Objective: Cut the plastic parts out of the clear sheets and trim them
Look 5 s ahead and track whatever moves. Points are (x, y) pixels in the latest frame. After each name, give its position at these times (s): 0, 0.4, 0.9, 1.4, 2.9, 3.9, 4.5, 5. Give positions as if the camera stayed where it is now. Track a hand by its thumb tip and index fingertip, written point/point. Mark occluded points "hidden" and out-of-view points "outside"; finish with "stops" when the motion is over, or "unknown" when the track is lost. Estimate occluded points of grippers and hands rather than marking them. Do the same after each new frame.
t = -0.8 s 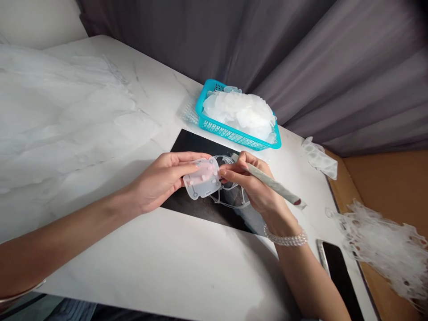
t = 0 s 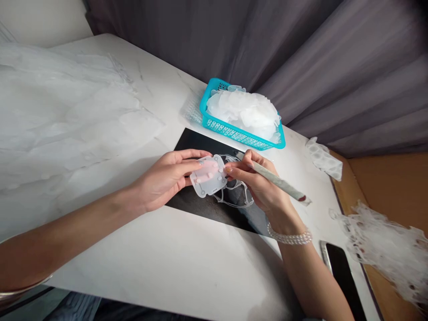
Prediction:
white craft knife: (276, 180) (291, 182) (293, 178) (271, 115) (411, 245) (344, 187) (281, 193) (293, 194)
translucent square plastic part: (209, 176) (238, 161) (213, 172) hidden hidden hidden hidden hidden
clear plastic offcut web: (233, 190) (233, 190) (233, 190) (233, 190) (416, 247) hidden hidden hidden
clear sheet of molded parts: hidden hidden hidden hidden hidden (3, 126) (3, 126) outside
left hand: (208, 161)/(212, 155) (202, 148)/(211, 151) (195, 143)/(219, 154) (192, 147)/(200, 144) unknown
right hand: (227, 167)/(250, 167) (237, 159)/(264, 167) (244, 156)/(265, 166) (268, 88)/(271, 100) (426, 244)/outside (305, 157)/(291, 149) (244, 162)/(228, 160) (256, 148)/(230, 152)

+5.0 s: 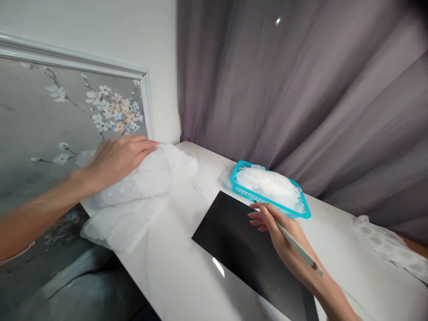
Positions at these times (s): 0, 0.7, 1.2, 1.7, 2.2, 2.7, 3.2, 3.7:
white craft knife: (294, 243) (276, 222) (270, 225) (262, 223) (367, 211) (412, 248) outside outside
clear sheet of molded parts: (140, 174) (151, 142) (171, 181) (185, 170) (226, 201) (325, 296) (292, 251) (304, 263)
left hand: (152, 149)/(158, 147) (152, 85)/(159, 85) (195, 71)/(198, 93) (229, 57)/(219, 92) (197, 153)/(200, 132) (332, 191)/(304, 206) (306, 164)/(310, 185) (303, 218)/(282, 198)
right hand: (260, 205)/(249, 209) (244, 198)/(257, 209) (235, 204)/(236, 209) (238, 193)/(254, 206) (313, 158)/(354, 184) (345, 193)/(416, 222) (372, 170)/outside outside

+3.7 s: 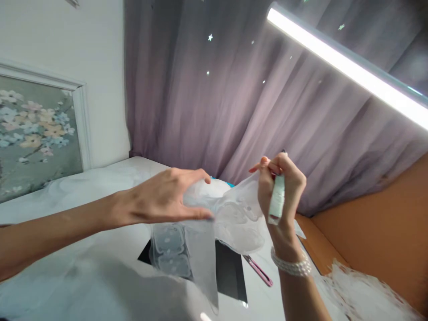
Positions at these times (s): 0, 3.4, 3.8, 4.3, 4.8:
white craft knife: (278, 194) (168, 227) (273, 304) (286, 294) (239, 242)
clear sheet of molded parts: (209, 232) (185, 253) (189, 267) (180, 272) (180, 272)
pink thread snips: (259, 270) (259, 270) (258, 270) (272, 266) (278, 276)
translucent square plastic part: hidden (228, 237) (228, 237) (219, 235) (219, 235)
translucent square plastic part: hidden (239, 264) (239, 268) (230, 262) (230, 262)
left hand: (209, 203)/(202, 194) (147, 238)/(153, 227) (171, 253)/(182, 232) (161, 280)/(182, 259) (206, 256)/(211, 240)
right hand: (265, 159)/(279, 178) (168, 215)/(169, 219) (267, 283)/(269, 292) (278, 269)/(282, 282) (219, 229)/(217, 228)

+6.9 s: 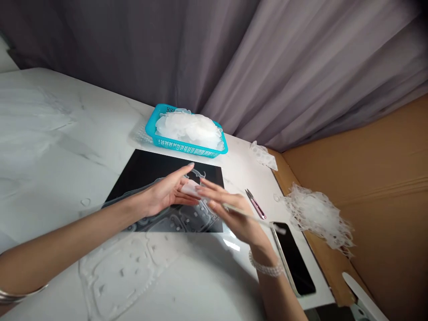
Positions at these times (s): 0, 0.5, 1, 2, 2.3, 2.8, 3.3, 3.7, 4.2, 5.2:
white craft knife: (253, 218) (227, 189) (231, 190) (237, 192) (241, 192) (259, 199) (256, 194) (231, 197) (213, 130) (237, 215)
translucent square plastic part: (191, 188) (190, 195) (182, 181) (182, 188) (185, 188) (183, 191) (182, 191) (183, 193) hidden hidden
left hand: (196, 169)/(203, 190) (203, 197)/(202, 199) (197, 172)/(196, 172) (177, 172)/(189, 175) (175, 172)/(184, 171) (168, 165)/(189, 175) (168, 164)/(190, 174) (170, 166)/(191, 177) (179, 193)/(185, 175) (201, 231)/(208, 211)
right hand: (214, 196)/(202, 189) (205, 186)/(220, 184) unknown

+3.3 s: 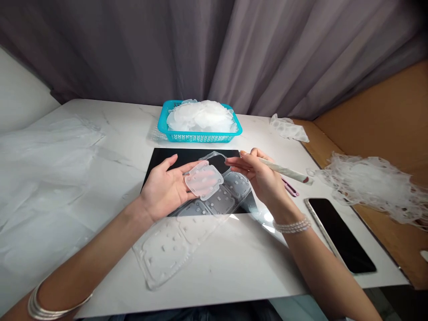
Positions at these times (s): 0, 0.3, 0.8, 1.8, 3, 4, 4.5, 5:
white craft knife: (278, 169) (250, 176) (219, 111) (261, 195) (293, 174) (274, 187) (287, 185) (281, 189)
translucent square plastic part: (236, 185) (236, 185) (236, 185) (236, 185) (249, 174) (224, 192) (211, 177) (216, 182)
left hand: (182, 155)/(205, 162) (184, 157)/(206, 164) (198, 181)/(201, 163) (226, 214)/(230, 194) (222, 214)/(229, 192) unknown
right hand: (241, 151)/(255, 164) (215, 173)/(232, 174) (210, 98)/(222, 106) (233, 186)/(230, 192) (271, 167)/(268, 166) (236, 178)/(256, 182) (253, 164)/(271, 176) (235, 177)/(260, 181)

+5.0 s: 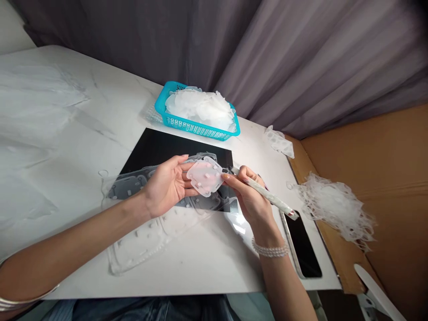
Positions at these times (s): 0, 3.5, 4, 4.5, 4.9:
white craft knife: (266, 194) (229, 163) (230, 174) (208, 178) (201, 179)
clear sheet of molded parts: (164, 212) (172, 201) (163, 204) (157, 208) (157, 208)
left hand: (190, 156)/(209, 164) (215, 248)/(226, 232) (180, 193)/(188, 174) (174, 197)/(185, 180) (173, 196)/(180, 179)
right hand: (226, 174)/(248, 184) (222, 147)/(224, 153) (215, 154)/(205, 155) (183, 168)/(174, 170) (180, 169)/(174, 178)

